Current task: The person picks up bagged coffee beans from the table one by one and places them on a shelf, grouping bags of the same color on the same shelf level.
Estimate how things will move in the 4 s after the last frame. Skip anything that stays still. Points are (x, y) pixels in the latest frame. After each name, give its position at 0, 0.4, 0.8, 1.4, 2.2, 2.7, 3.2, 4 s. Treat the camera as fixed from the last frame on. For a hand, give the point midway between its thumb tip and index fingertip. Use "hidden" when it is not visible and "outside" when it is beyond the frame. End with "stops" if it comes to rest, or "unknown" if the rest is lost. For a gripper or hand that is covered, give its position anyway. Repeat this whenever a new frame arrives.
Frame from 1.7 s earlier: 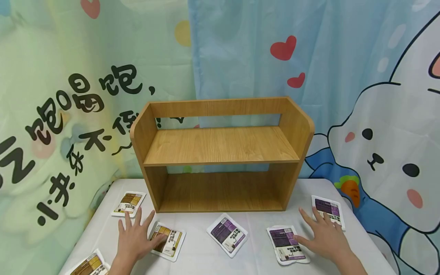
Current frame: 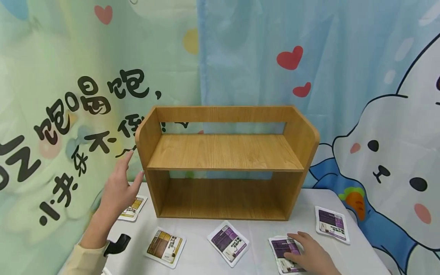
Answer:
purple and white coffee bag: (287, 254) (287, 254) (287, 254) (286, 253) (249, 213) (226, 180) (198, 148) (177, 146)
left hand: (158, 160) (157, 135) (161, 126) (164, 125) (164, 128) stops
right hand: (295, 239) (294, 241) (294, 242) (290, 237) (260, 199) (238, 170) (213, 140) (194, 140)

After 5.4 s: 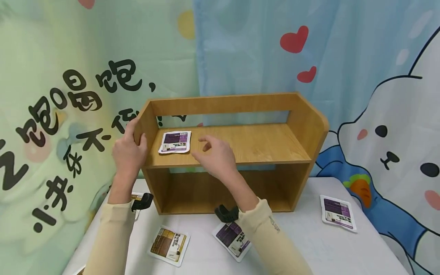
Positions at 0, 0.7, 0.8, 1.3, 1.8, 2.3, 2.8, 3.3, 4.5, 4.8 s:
purple and white coffee bag: (232, 238) (232, 238) (232, 238) (232, 238) (231, 239) (229, 231) (229, 210) (230, 171) (216, 134) (217, 137)
right hand: (211, 148) (257, 213) (259, 214) (248, 224) (243, 229) (241, 222) (241, 203) (244, 167) (231, 129) (231, 132)

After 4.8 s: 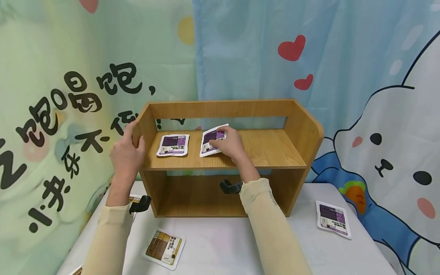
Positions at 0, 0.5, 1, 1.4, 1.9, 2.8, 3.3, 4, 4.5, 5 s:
right hand: (229, 136) (232, 141) (233, 142) (233, 141) (254, 143) (310, 181) (327, 197) (345, 208) (340, 213) (335, 210)

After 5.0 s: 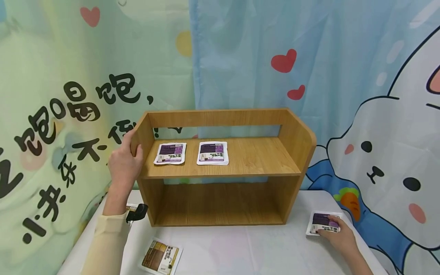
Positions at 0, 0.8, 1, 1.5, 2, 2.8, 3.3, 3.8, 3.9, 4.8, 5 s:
purple and white coffee bag: (324, 224) (299, 215) (291, 207) (275, 177) (261, 147) (255, 146) (254, 149) stops
right hand: (331, 216) (308, 206) (300, 199) (286, 171) (273, 143) (267, 142) (267, 145) (268, 147) (268, 147) (272, 146) (274, 143)

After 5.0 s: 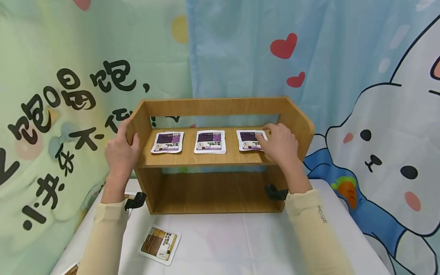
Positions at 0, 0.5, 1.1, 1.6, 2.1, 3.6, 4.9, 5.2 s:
yellow-brown and white coffee bag: (159, 244) (159, 244) (159, 244) (159, 244) (159, 244) (164, 237) (172, 220) (177, 208)
left hand: (154, 127) (154, 126) (154, 126) (147, 152) (164, 210) (174, 223) (188, 209) (193, 199)
right hand: (272, 133) (297, 114) (310, 120) stops

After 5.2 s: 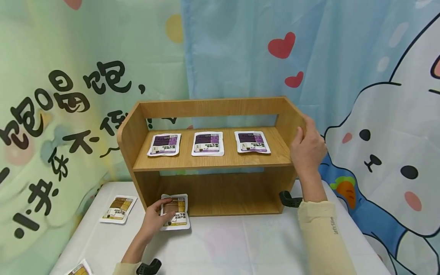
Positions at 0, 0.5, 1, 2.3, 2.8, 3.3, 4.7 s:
yellow-brown and white coffee bag: (175, 212) (177, 193) stops
left hand: (192, 201) (194, 185) (190, 184) (192, 184) (192, 185) (190, 187) (141, 201)

